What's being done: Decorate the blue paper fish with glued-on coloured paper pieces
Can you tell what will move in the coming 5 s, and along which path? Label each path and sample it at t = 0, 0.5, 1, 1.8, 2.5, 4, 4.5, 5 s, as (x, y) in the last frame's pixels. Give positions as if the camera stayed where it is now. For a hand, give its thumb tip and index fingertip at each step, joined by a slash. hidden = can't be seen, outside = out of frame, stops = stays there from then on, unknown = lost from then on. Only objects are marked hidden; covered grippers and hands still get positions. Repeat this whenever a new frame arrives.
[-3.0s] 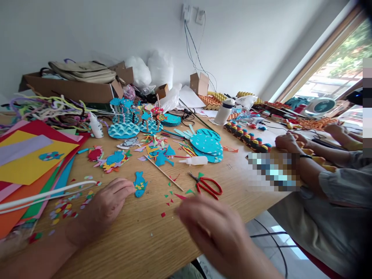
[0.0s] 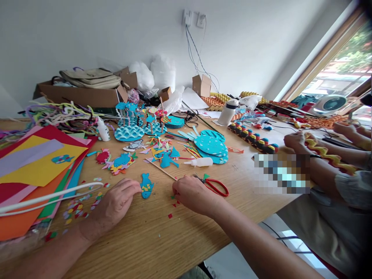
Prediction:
red triangular paper scrap: (176, 192) (165, 197) (167, 214) stops
tiny green paper piece: hidden (164, 179) (160, 182) (158, 182) (159, 183) (157, 170) (156, 172) (155, 173)
left hand: (132, 190)/(143, 192) (153, 185)/(157, 185) (158, 182)/(159, 186) (156, 178)/(156, 182) (156, 180)/(154, 185) (157, 170)/(159, 172) (155, 170)/(157, 173) (153, 172)/(155, 173)
right hand: (181, 194)/(177, 196) (163, 179)/(166, 182) (158, 182)/(161, 186) (163, 185)/(159, 187) (163, 186)/(160, 187) (157, 172)/(160, 175) (158, 171)/(157, 175) (155, 175)/(157, 176)

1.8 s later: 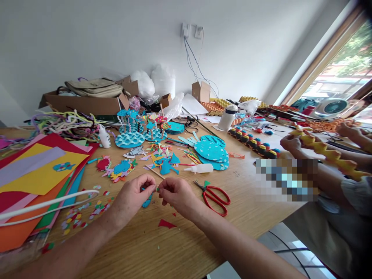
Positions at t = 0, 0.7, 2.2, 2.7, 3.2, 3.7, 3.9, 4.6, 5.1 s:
tiny green paper piece: (157, 190) (158, 191) (156, 178) (155, 180) (154, 181) (156, 180) (155, 180) (155, 185) (154, 185)
left hand: (155, 185)/(155, 190) (155, 188)/(153, 193) (156, 177)/(158, 179) (154, 178)/(155, 181) (152, 180)/(154, 181) (154, 179)/(155, 181) (154, 179)/(154, 184) (155, 184)/(154, 190) (153, 182)/(153, 185)
right hand: (162, 193)/(158, 195) (163, 194)/(160, 195) (156, 179)/(158, 183) (156, 179)/(156, 183) (154, 182)/(156, 183) (155, 180)/(157, 182) (154, 181)/(155, 184) (158, 183)/(156, 186) (157, 186)/(155, 187)

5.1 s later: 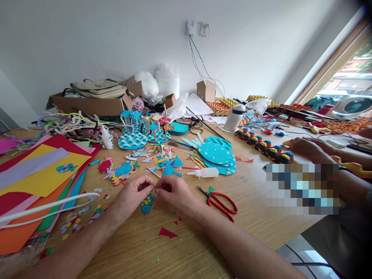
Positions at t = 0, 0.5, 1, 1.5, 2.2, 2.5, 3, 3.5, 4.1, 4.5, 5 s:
left hand: (154, 187)/(154, 190) (156, 184)/(155, 194) (157, 189)/(154, 193) (153, 188)/(154, 194) (143, 199)/(144, 204) (143, 202)/(147, 203) (150, 196)/(152, 194) (150, 192)/(151, 195) (154, 190)/(152, 194) (153, 193)/(152, 196) (153, 195)/(153, 199)
right hand: (158, 191)/(156, 193) (160, 186)/(158, 190) (163, 184)/(157, 185) (162, 190)/(157, 192) (157, 195)/(154, 198) (155, 198)/(151, 202) (153, 191)/(156, 191) (153, 196)/(154, 195) (155, 192)/(156, 192) (154, 196)/(154, 196) (157, 196)/(154, 198)

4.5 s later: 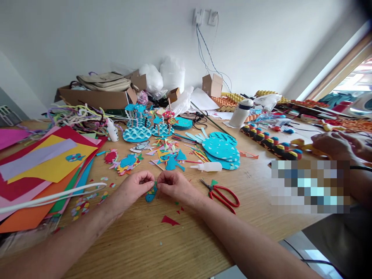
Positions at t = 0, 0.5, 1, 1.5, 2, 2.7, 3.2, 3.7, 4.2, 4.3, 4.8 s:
red-handled scissors: (221, 195) (221, 195) (221, 195) (221, 195) (221, 195) (221, 195) (221, 195) (221, 195) (221, 195) (213, 191) (228, 198)
tiny green paper piece: (156, 183) (156, 184) hidden hidden hidden hidden hidden (154, 189) (162, 197) (161, 193) (155, 183)
left hand: (156, 183)/(155, 186) (156, 185)/(156, 189) (141, 194)/(145, 201) (139, 197)/(146, 202) (138, 198)/(146, 203) (139, 198)/(146, 202) (139, 199)/(147, 203) (151, 191)/(154, 193) (159, 193)/(159, 198) (160, 191)/(158, 195) (157, 183)/(154, 186)
right hand: (158, 186)/(158, 186) (160, 186)/(158, 189) (160, 188)/(158, 193) (160, 187)/(158, 191) (160, 187)/(158, 191) (160, 188)/(157, 191) (160, 187)/(158, 190) (158, 192)/(159, 195) (180, 195)/(179, 197) (203, 194)/(203, 193) (226, 204)/(224, 203)

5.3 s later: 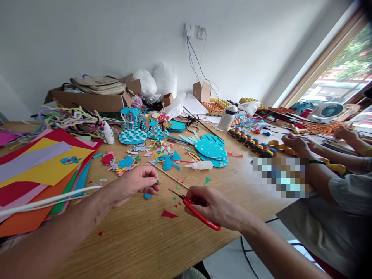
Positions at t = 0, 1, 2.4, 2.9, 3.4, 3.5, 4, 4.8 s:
red-handled scissors: (195, 209) (182, 204) (219, 202) (220, 200) stops
tiny green paper piece: (158, 183) (156, 185) (157, 189) (160, 192) (158, 190) (157, 190) (156, 187) (153, 189)
left hand: (161, 181)/(159, 183) (160, 183)/(157, 184) (159, 188)/(155, 190) (159, 191)/(158, 194) (155, 190)/(157, 193) (155, 189)/(157, 193) (146, 187)/(150, 190) (145, 192)/(148, 196)
right hand: (187, 205)/(191, 209) (174, 203)/(178, 208) (214, 196)/(220, 204) (191, 193)/(187, 197) (162, 189)/(160, 191) (161, 189)/(159, 192) (159, 188)/(158, 191) (158, 188)/(156, 191)

